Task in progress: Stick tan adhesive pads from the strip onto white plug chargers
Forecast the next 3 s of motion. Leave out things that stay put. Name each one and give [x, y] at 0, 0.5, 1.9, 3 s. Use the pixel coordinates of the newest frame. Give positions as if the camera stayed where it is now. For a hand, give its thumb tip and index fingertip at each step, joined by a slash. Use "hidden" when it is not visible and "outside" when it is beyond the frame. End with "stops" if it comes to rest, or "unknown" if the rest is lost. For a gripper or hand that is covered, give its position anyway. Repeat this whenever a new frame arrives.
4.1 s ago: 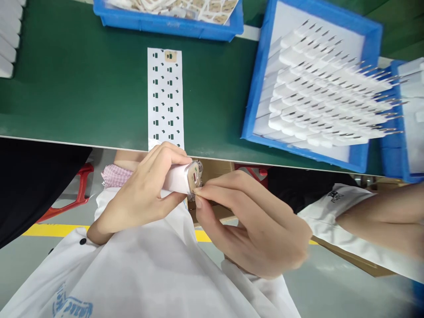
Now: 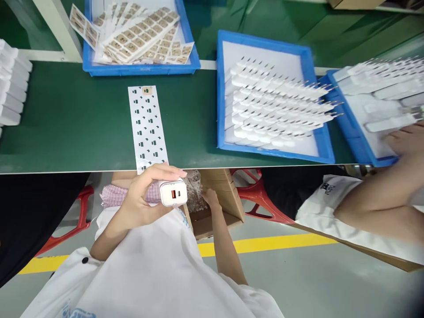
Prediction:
white plug charger: [172, 193] [188, 187] [417, 81] hidden
nearly empty white pad strip: [148, 128] [148, 128] [148, 138] [169, 144]
left hand: [184, 205]/[180, 181] [198, 205]/[194, 177] [135, 145]/[137, 143] [149, 94]/[147, 92]
right hand: [198, 186]/[202, 185] [186, 195]/[186, 180] outside [142, 92]/[146, 93]

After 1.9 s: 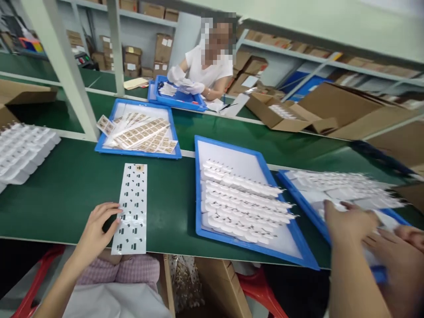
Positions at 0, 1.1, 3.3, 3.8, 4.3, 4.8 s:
nearly empty white pad strip: [132, 208] [152, 215] hidden hidden hidden hidden
tan adhesive pad: [140, 168] [145, 169] hidden hidden hidden [132, 266]
white plug charger: hidden hidden hidden outside [0, 216] [96, 273]
left hand: [117, 216]/[121, 212] [141, 171]/[141, 167] unknown
right hand: [326, 159]/[326, 171] [136, 169]/[139, 168] outside unknown

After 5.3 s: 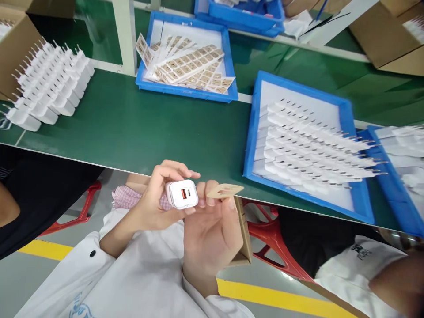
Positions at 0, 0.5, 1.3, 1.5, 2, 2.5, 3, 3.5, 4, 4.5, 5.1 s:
tan adhesive pad: [225, 191] [266, 189] [205, 198] [204, 197] [204, 195] [204, 194] [202, 192] [195, 185] [188, 180] [194, 182] [197, 196]
white plug charger: [182, 194] [200, 202] [196, 194] [195, 193] [197, 192] [198, 192] [198, 190] [194, 185] [187, 179] [192, 180] [193, 195]
left hand: [195, 215]/[188, 181] [207, 222]/[216, 183] [204, 223]/[217, 182] [204, 223]/[216, 181] [206, 223]/[218, 181] [203, 209]/[217, 180] [205, 203]/[214, 182] [197, 195]/[208, 176] [180, 190]/[195, 172] [181, 197]/[195, 170] [199, 211]/[194, 184]
right hand: [227, 191]/[213, 207] [259, 197]/[239, 199] [213, 202]/[208, 222] [211, 201]/[207, 219] [213, 199]/[208, 215] [211, 198]/[209, 217] [211, 195]/[210, 214] [200, 190]/[207, 201] [194, 181]/[195, 180] [185, 174]/[204, 189] [192, 209]/[202, 205]

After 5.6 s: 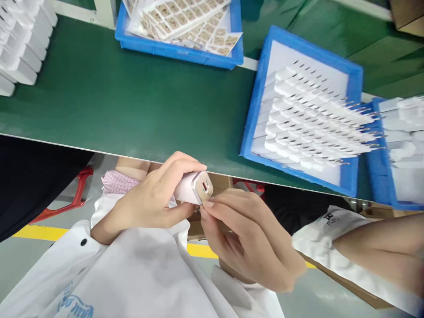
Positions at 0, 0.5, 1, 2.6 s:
tan adhesive pad: [205, 186] [209, 193] [210, 197] [273, 150]
white plug charger: [193, 187] [198, 193] [197, 197] [199, 198]
left hand: [189, 197]/[211, 174] [192, 203]/[214, 177] [202, 212]/[218, 182] [202, 215]/[225, 184]
right hand: [207, 202]/[199, 215] [217, 202]/[207, 218] [214, 204]/[216, 219] [300, 147]/[279, 166]

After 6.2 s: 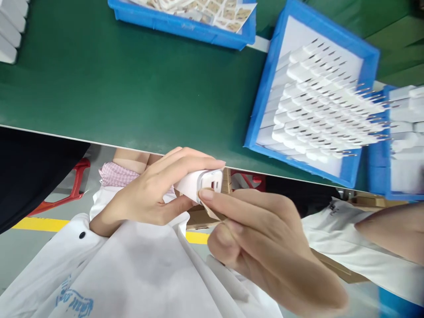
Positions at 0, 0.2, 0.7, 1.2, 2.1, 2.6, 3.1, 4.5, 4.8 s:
white plug charger: [199, 185] [201, 184] [186, 160] [196, 161] outside hidden hidden hidden hidden
left hand: [202, 199]/[237, 171] [205, 197]/[230, 168] [208, 182]/[191, 144] [222, 175]/[200, 149] [209, 122]/[201, 115] unknown

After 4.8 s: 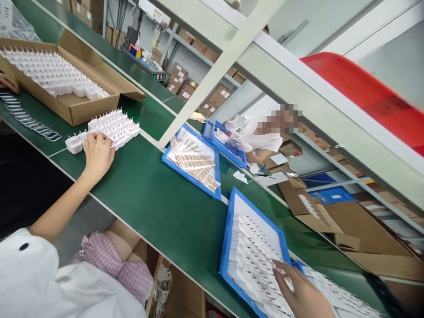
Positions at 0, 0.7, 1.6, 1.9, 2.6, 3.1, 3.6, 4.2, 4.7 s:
white plug charger: [101, 143] [135, 168] stops
full strip of tan pads: hidden [195, 160] [170, 224] [193, 218] [171, 237] [165, 255] [194, 260] [196, 261] [201, 260]
left hand: [114, 149]/[112, 146] [136, 166]/[135, 168] [173, 192]/[170, 190] [163, 199]/[156, 197] [150, 279]/[151, 257] [165, 246]/[163, 257] [197, 251]/[190, 259] [221, 234]/[197, 241] [212, 216]/[201, 218]
right hand: [266, 255]/[261, 253] [181, 164]/[185, 162] [178, 281]/[170, 276] [236, 244]/[230, 235] [160, 257]/[167, 234] [168, 290]/[157, 281] [195, 255]/[202, 248] [205, 241]/[205, 233] [209, 226]/[201, 225]

